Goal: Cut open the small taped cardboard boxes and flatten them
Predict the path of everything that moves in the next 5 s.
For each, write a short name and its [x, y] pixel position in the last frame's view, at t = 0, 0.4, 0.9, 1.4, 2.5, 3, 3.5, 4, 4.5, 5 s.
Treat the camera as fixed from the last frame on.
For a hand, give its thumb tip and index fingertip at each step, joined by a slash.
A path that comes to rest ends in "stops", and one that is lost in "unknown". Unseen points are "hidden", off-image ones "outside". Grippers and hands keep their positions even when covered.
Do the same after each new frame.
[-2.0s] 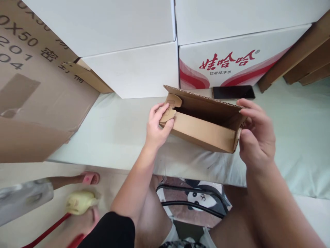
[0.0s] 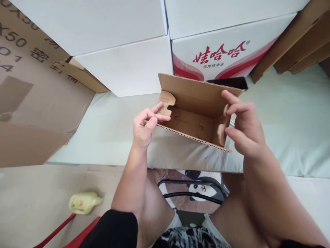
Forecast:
small brown cardboard box: [195, 114] [193, 114] [192, 117] [193, 119] [170, 94] [184, 94] [196, 103] [194, 109] [190, 112] [192, 113]
white utility knife: hidden hidden hidden hidden [239, 123] [239, 123] [239, 123] [239, 123] [221, 115] [241, 101]
left hand: [158, 117]/[152, 124] [167, 115]/[160, 103] [169, 114]/[159, 96] [167, 115]/[165, 109] [148, 108]/[153, 108] [155, 109]/[173, 112] [175, 117]/[181, 125] [157, 111]/[160, 117] [180, 128]/[187, 123] [184, 132]/[189, 125]
right hand: [222, 128]/[223, 117] [225, 119]/[240, 103] [216, 125]/[212, 116] [219, 121]/[213, 115] [201, 137]/[202, 107] [199, 135]/[201, 107] [207, 129]/[206, 106] [198, 129]/[200, 117] [222, 121]/[223, 111] [233, 111]/[233, 107]

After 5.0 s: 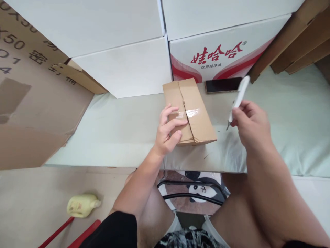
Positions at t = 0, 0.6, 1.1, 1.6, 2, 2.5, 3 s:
small brown cardboard box: [190, 114] [207, 122] [211, 124] [213, 128] [212, 127] [212, 126] [212, 124]
white utility knife: [238, 101] [261, 95] [236, 95] [270, 98] [268, 79] hidden hidden
left hand: [182, 132]/[187, 125] [196, 146]/[205, 144] [202, 153]/[209, 147] [202, 155]/[211, 151] [202, 154]/[211, 149] [200, 152]/[210, 147] [205, 158]/[211, 137]
right hand: [231, 111]/[231, 107] [234, 112]/[238, 105] [219, 114]/[219, 102] [246, 99]/[252, 92] [251, 104]/[254, 86] [228, 111]/[228, 108] [211, 133]/[203, 134]

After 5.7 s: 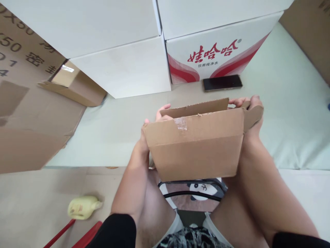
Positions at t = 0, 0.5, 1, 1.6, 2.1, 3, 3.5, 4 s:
small brown cardboard box: [197, 141] [200, 140] [179, 106] [190, 115] [193, 106] [202, 99] [214, 92] [213, 89]
left hand: [145, 116]/[169, 112] [161, 118]/[158, 114] [135, 103]/[152, 107] [142, 103]/[158, 106] [156, 113]/[147, 100] [163, 127]/[168, 105] [179, 140]/[184, 116] [190, 136]/[185, 113]

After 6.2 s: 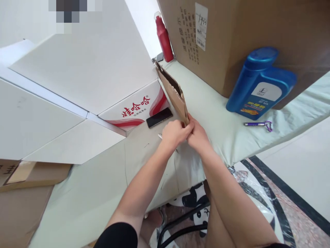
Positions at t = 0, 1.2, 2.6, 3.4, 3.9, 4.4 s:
small brown cardboard box: [35, 174] [35, 174] [30, 190] [100, 198] [91, 209] [93, 216]
left hand: [192, 120]/[185, 134] [127, 164]/[129, 177] outside [59, 198]/[81, 177] [62, 200]/[75, 191] [71, 202]/[85, 187]

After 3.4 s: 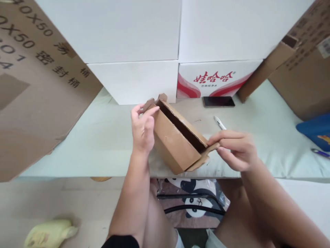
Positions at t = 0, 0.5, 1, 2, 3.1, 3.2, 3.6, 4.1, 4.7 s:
small brown cardboard box: [178, 136] [200, 137] [191, 145] [192, 143] [195, 143] [195, 143] [194, 144] [201, 142] [202, 141]
left hand: [151, 114]/[157, 108] [159, 117]/[154, 117] [166, 124]/[159, 120] [171, 126]/[162, 110] [176, 125]/[168, 109] [177, 125]/[168, 109] [182, 126]/[171, 110] [182, 122]/[178, 116] [177, 122]/[177, 116]
right hand: [218, 147]/[220, 157] [213, 175]/[198, 157] [202, 176]/[202, 165] [200, 161]/[194, 162] [204, 162]/[206, 169] [200, 167]/[196, 165] [201, 178]/[191, 144] [187, 178]/[174, 161] [188, 176]/[174, 168]

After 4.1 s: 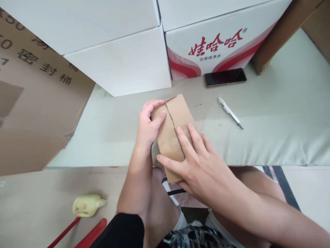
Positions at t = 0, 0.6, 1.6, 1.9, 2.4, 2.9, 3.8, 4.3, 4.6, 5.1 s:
small brown cardboard box: [176, 136] [176, 136] [179, 118] [167, 117] [169, 119] [183, 119] [180, 119] stops
left hand: [168, 110]/[165, 103] [164, 111]/[164, 103] [141, 101]/[138, 93] [145, 105]/[143, 97] [156, 114]/[152, 100] [174, 120]/[171, 101] [177, 119]/[172, 119] [182, 116]/[175, 122] [184, 119]/[183, 120] [180, 122]/[182, 114]
right hand: [176, 171]/[160, 155] [175, 169]/[161, 161] [216, 118]/[206, 104] [196, 120]/[194, 116] [188, 124]/[187, 117] [199, 127]/[193, 115] [192, 135]/[185, 117] [191, 134]/[184, 120] [191, 132]/[194, 113] [233, 106]/[233, 99]

